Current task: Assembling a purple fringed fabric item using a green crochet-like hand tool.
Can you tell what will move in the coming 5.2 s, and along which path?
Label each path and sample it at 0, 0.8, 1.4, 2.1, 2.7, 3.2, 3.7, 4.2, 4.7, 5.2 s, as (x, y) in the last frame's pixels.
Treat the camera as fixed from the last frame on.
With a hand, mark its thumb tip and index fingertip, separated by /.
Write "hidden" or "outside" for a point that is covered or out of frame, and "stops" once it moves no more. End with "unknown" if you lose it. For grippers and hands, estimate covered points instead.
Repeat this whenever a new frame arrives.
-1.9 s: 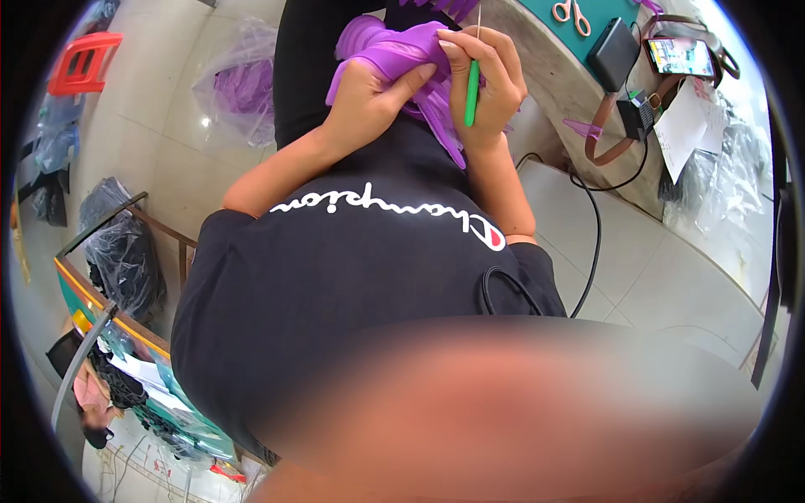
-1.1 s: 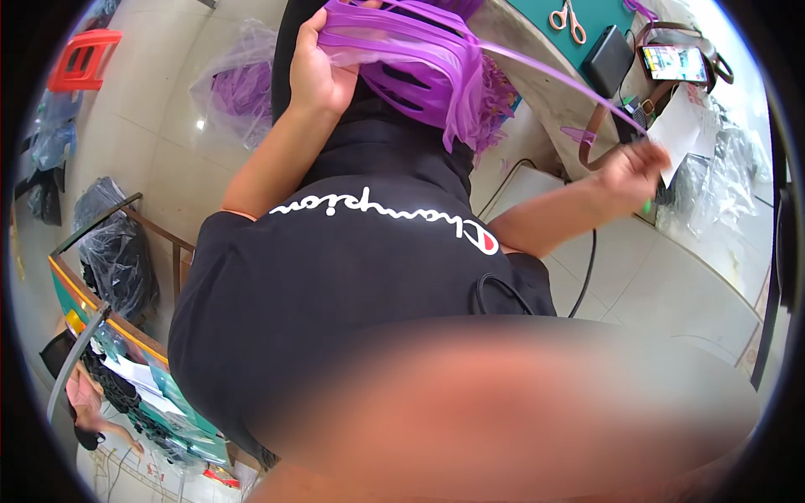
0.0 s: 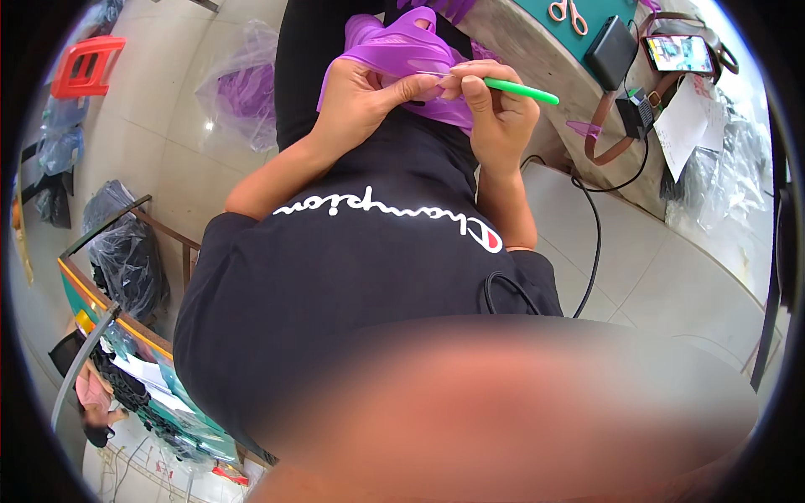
purple fringed fabric piece: (405, 57) (405, 57) (396, 54) (404, 59) (404, 64) (417, 67) (412, 61) (403, 61) (420, 79) (417, 87)
green-handled hook tool: (513, 89) (538, 96) (460, 99) (655, 249) (478, 93) (488, 81) (473, 90) (473, 107) (541, 80) (514, 63)
left hand: (430, 79)/(434, 59) (432, 84)/(432, 61) (436, 91)/(435, 69) (309, 4)/outside (356, 30)/(358, 19) (403, 85)/(380, 91) (419, 69)/(430, 57) (411, 57)/(417, 50) (421, 66)/(429, 60) (418, 62)/(424, 49)
right hand: (465, 80)/(457, 70) (492, 70)/(483, 65) (443, 60)/(441, 51) (683, 235)/(683, 230) (455, 76)/(464, 61) (484, 51)/(494, 50) (457, 64)/(457, 45) (430, 66)/(444, 65) (523, 34)/(518, 24) (472, 50)/(452, 55)

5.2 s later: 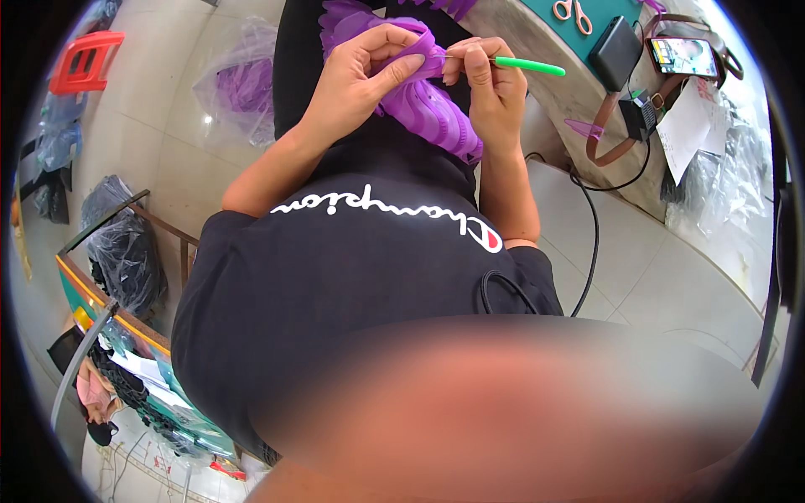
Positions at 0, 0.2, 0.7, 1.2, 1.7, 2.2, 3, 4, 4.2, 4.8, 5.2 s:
purple fringed fabric piece: (418, 86) (418, 86) (417, 89) (427, 98) (428, 97) (410, 89) (419, 86) (423, 97) (423, 97) (404, 62) outside
green-handled hook tool: (518, 64) (513, 71) (507, 74) (508, 89) (547, 117) (497, 110) (508, 95) (543, 92) (564, 120) (557, 82) outside
left hand: (419, 60)/(426, 47) (419, 60)/(424, 48) (419, 61)/(423, 49) (424, 72)/(425, 57) (421, 64)/(431, 53) (414, 60)/(425, 48) (417, 59)/(417, 49) (427, 68)/(428, 57) (423, 65)/(425, 56) (252, 2)/outside unknown
right hand: (475, 50)/(455, 54) (467, 52)/(452, 54) (465, 46)/(458, 55) (456, 50)/(489, 64) (533, 73)/(512, 69) (452, 79)/(456, 73) (469, 68)/(465, 65) (513, 39)/(527, 55) (539, 73)/(556, 88) (503, 47)/(530, 58) outside

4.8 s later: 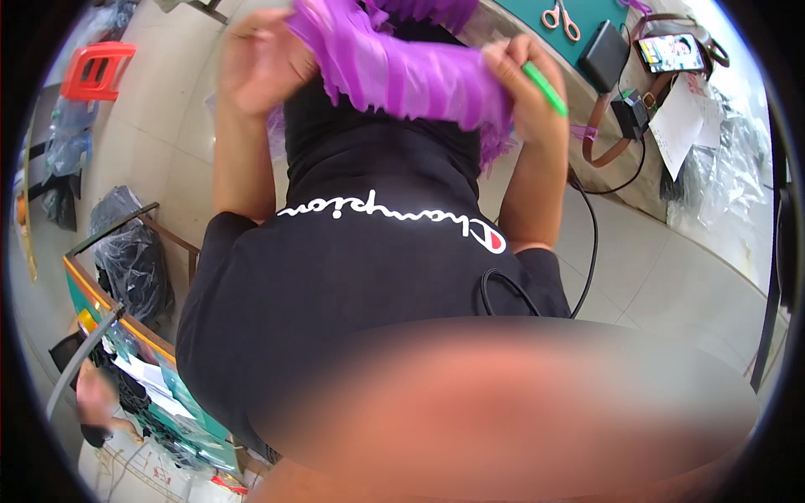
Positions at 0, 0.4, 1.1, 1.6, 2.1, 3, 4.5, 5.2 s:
purple fringed fabric piece: (402, 73) outside (389, 96) (387, 93) (383, 86) (408, 75) (412, 86) (439, 95)
green-handled hook tool: (542, 86) outside (666, 82) (688, 79) (707, 82) (485, 79) (512, 90) (664, 85)
right hand: (491, 57)/(517, 65) outside (660, 57)/(674, 75) (680, 56)/(703, 84) (711, 65)/(711, 83) (458, 48)/(468, 60) (466, 73)/(466, 66) (638, 30)/(638, 29)

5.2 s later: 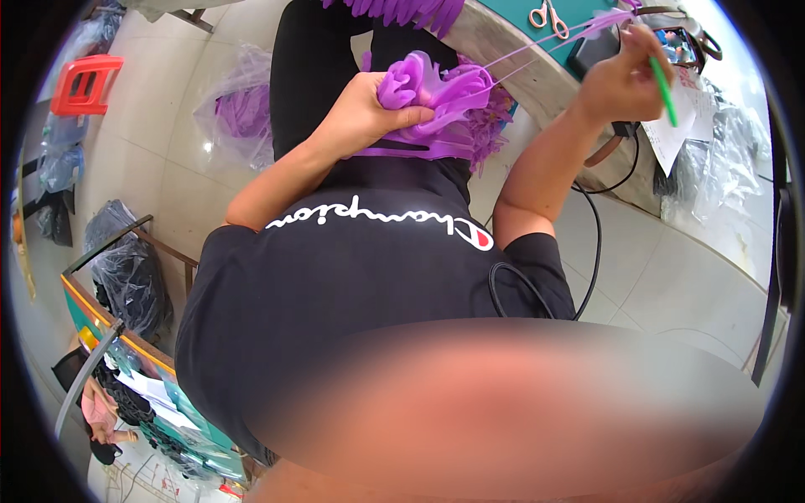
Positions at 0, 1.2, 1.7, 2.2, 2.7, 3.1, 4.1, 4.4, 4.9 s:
purple fringed fabric piece: (430, 103) (390, 98) (410, 104) (411, 94) (401, 103) (397, 101) (415, 107) (399, 99) (395, 101)
green-handled hook tool: (662, 86) (454, 115) (540, 124) (660, 210) (504, 132) (499, 129) (557, 88) (512, 119) (505, 118)
left hand: (430, 113)/(427, 102) (398, 67)/(395, 64) (402, 65)/(399, 32) (347, 30)/(358, 31) (408, 78)/(420, 67) (407, 76)/(416, 62) (414, 85)/(421, 73) (411, 75)/(413, 63) (413, 77)/(412, 65)
right hand: (634, 28)/(634, 28) (431, 95)/(429, 88) (491, 101)/(517, 104) (690, 166)/(678, 169) (522, 110)/(451, 124) (510, 99)/(451, 120) (564, 49)/(535, 98) (510, 75)/(476, 118) (498, 72)/(463, 116)

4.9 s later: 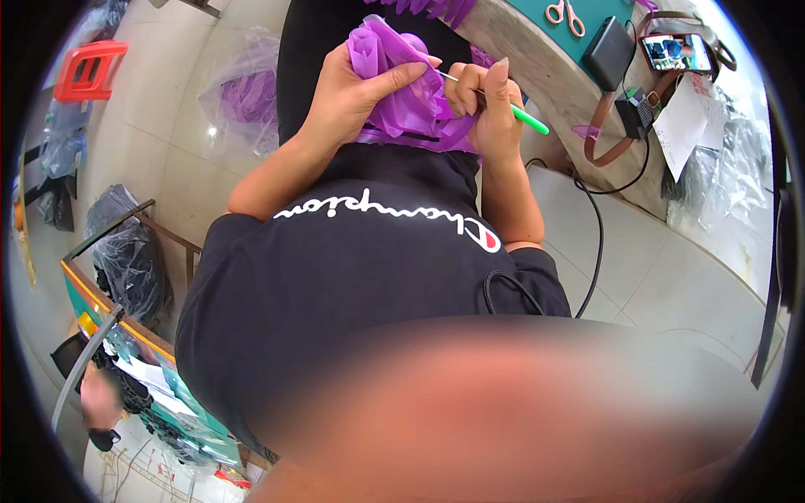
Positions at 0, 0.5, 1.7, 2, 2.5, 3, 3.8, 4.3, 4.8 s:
purple fringed fabric piece: (402, 91) (407, 90) (412, 94) (418, 100) (436, 106) (426, 98) (407, 79) (393, 83) (393, 87)
green-handled hook tool: (516, 112) (521, 108) (502, 105) (497, 95) (591, 54) (503, 107) (644, 135) (485, 134) (495, 105)
left hand: (422, 66)/(421, 54) (423, 65)/(418, 52) (419, 67)/(421, 56) (430, 84)/(429, 68) (438, 129)/(437, 122) (429, 70)/(426, 66) (309, 13)/(322, 6) (405, 49)/(406, 52) (402, 51)/(397, 49)
right hand: (511, 65)/(472, 107) (520, 60)/(476, 104) (463, 67)/(467, 73) (466, 49)/(468, 51) (588, 7)/(577, 14) (459, 77)/(459, 71) (643, 89)/(626, 79) (458, 97)/(429, 99) (463, 62)/(454, 103)

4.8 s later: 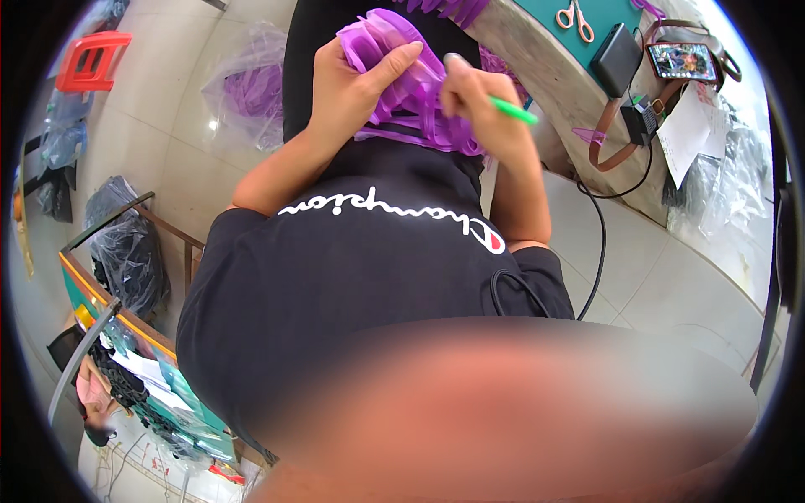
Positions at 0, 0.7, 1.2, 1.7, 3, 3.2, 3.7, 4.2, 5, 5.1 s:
purple fringed fabric piece: (405, 86) (432, 90) (429, 80) (425, 89) (434, 89) (418, 87) (402, 81) (422, 87) (441, 88) (437, 85)
green-handled hook tool: (506, 108) (505, 95) (676, 235) (541, 112) (595, 75) (543, 118) (464, 141) (506, 92) (620, 150) (609, 141)
left hand: (416, 49)/(411, 47) (436, 67)/(428, 44) (367, 15)/(380, 18) (427, 56)/(439, 50) (433, 89)/(439, 82) (424, 51)/(425, 54) (424, 57)/(422, 57) (431, 58)/(430, 57) (409, 32)/(431, 43) (412, 34)/(435, 46)
right hand: (477, 64)/(465, 104) (473, 67)/(474, 58) (703, 216)/(712, 190) (531, 64)/(509, 101) (585, 46)/(582, 77) (512, 70)/(502, 103) (421, 98)/(441, 105) (477, 57)/(460, 67) (625, 101)/(606, 114) (600, 84)/(580, 102)

